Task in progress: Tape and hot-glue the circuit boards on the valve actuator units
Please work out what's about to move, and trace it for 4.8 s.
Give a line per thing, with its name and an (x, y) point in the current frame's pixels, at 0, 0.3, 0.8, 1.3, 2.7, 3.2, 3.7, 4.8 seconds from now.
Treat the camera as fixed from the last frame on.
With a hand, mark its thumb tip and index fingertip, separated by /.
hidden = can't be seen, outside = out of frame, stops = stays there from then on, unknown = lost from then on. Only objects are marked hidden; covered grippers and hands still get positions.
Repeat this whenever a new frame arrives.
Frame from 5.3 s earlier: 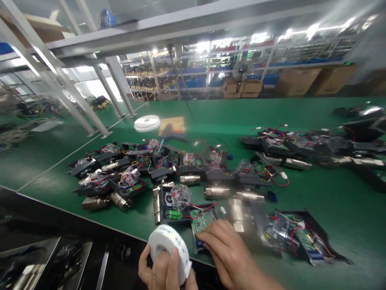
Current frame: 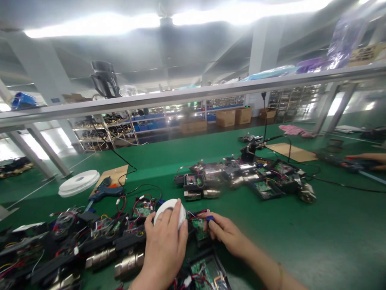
white foam tape roll: (169, 214) (180, 213) (193, 211) (192, 205) (186, 192) (185, 221) (179, 195) (177, 196)
black valve actuator unit: (196, 229) (201, 229) (208, 230) (207, 233) (200, 225) (200, 228) (199, 224) (200, 222)
left hand: (181, 221)/(181, 202) (187, 225)/(189, 204) (198, 226)/(203, 203) (197, 216)/(201, 199) (194, 202)/(187, 181) (184, 234)/(180, 202) (184, 202)/(183, 183) (184, 203)/(183, 186)
right hand: (208, 221)/(200, 222) (211, 216)/(208, 218) (211, 215)/(209, 217) (211, 219)/(207, 215) (212, 212)/(208, 213) (208, 222)/(204, 219) (207, 219)/(203, 218) (205, 236)/(201, 236)

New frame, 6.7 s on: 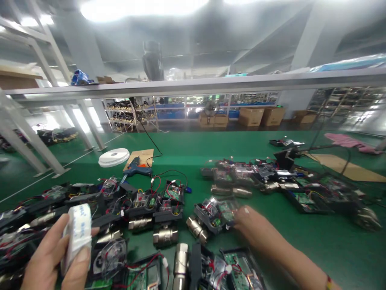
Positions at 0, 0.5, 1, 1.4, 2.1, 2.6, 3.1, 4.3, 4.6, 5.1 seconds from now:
white foam tape roll: hidden (94, 226) (136, 187) (150, 184) (135, 174) (139, 176) (143, 176) stops
black valve actuator unit: (211, 217) (214, 216) (207, 212) stops
black valve actuator unit: (169, 211) (169, 211) (169, 211) (167, 205) (167, 203) (169, 201) stops
right hand: (237, 223)/(236, 226) (239, 221)/(234, 220) (188, 220)/(188, 216) (171, 217)/(174, 212) (190, 188)/(191, 181) (176, 174)/(177, 174) (174, 184)/(176, 184) (175, 180)/(179, 176) (176, 180)/(179, 176) (176, 184)/(179, 184)

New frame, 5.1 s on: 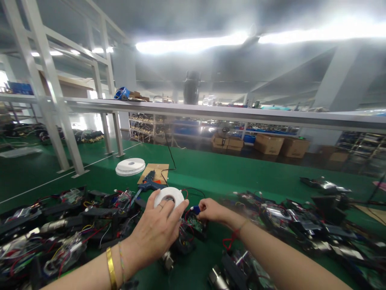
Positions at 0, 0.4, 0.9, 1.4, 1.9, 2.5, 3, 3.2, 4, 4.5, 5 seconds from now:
white foam tape roll: (169, 201) (174, 203) (182, 202) (186, 203) (191, 206) (192, 205) (194, 205) (196, 206) (186, 200) (185, 203) (185, 203)
black valve actuator unit: (186, 236) (187, 234) (186, 234) (185, 235) (187, 236) (188, 240) (189, 240) (188, 240) (190, 238) (191, 240) (188, 244)
left hand: (178, 218)/(188, 202) (182, 215)/(190, 201) (185, 207)/(190, 195) (189, 210)/(194, 197) (199, 208)/(198, 200) (198, 214)/(200, 200) (200, 213)/(202, 199) (202, 213)/(203, 200) (198, 210)/(197, 193) (194, 227)/(196, 200) (194, 224)/(195, 199)
right hand: (194, 214)/(196, 214) (210, 222)/(201, 211) (211, 226)/(202, 216) (207, 216)/(205, 219) (207, 216)/(204, 219) (208, 215)/(209, 215) (208, 214)/(208, 214) (208, 214)/(208, 214) (206, 206)/(208, 209) (210, 219)/(211, 220) (205, 234)/(200, 234)

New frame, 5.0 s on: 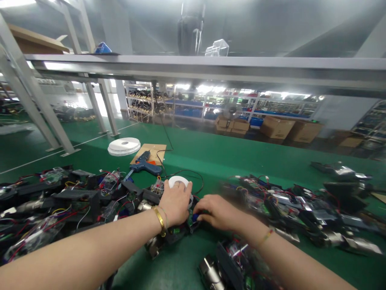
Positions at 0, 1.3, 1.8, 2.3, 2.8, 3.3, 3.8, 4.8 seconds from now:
white foam tape roll: (179, 186) (178, 185) (182, 186) (121, 174) (101, 188) (147, 180) (149, 183) (155, 184)
black valve actuator unit: (180, 229) (180, 230) (176, 228) (165, 223) (179, 236) (183, 234) (198, 233) (202, 235)
black valve actuator unit: (153, 197) (153, 197) (153, 197) (153, 197) (153, 197) (166, 197) (169, 201) (176, 203)
left hand: (188, 208)/(191, 182) (188, 201)/(190, 182) (194, 202)/(191, 177) (127, 187)/(128, 155) (113, 201)/(114, 170) (169, 212)/(164, 171) (166, 207)/(164, 170) (159, 219)/(170, 176)
right hand: (199, 220)/(194, 219) (197, 229)/(193, 227) (202, 229)/(193, 226) (162, 235)/(171, 223) (188, 230)/(198, 232) (175, 239)/(180, 220) (194, 224)/(202, 220) (197, 208)/(199, 205)

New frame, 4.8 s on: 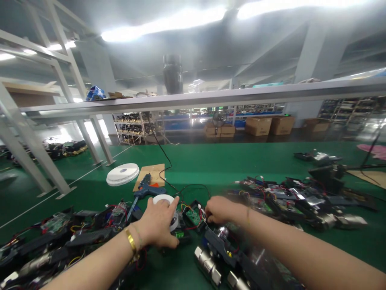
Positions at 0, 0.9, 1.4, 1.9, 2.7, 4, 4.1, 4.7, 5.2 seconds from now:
white foam tape roll: (165, 208) (170, 210) (196, 202) (195, 201) (182, 204) (186, 199) (186, 199) (185, 197) (180, 199)
black valve actuator unit: (188, 222) (186, 220) (172, 213) (182, 215) (198, 218) (193, 223) (192, 223) (198, 219) (194, 216)
left hand: (176, 242)/(178, 196) (180, 221)/(178, 197) (202, 213)/(199, 189) (199, 199)/(195, 183) (190, 211)/(189, 194) (194, 209)/(194, 192) (195, 208)/(194, 191) (193, 204)/(188, 184) (187, 203)/(183, 186)
right hand: (209, 222)/(209, 219) (190, 221)/(192, 220) (194, 225)/(194, 222) (201, 229)/(198, 226) (195, 208)/(197, 205) (201, 207)/(200, 208) (201, 207)/(199, 208) (195, 201)/(198, 208) (199, 197)/(201, 203)

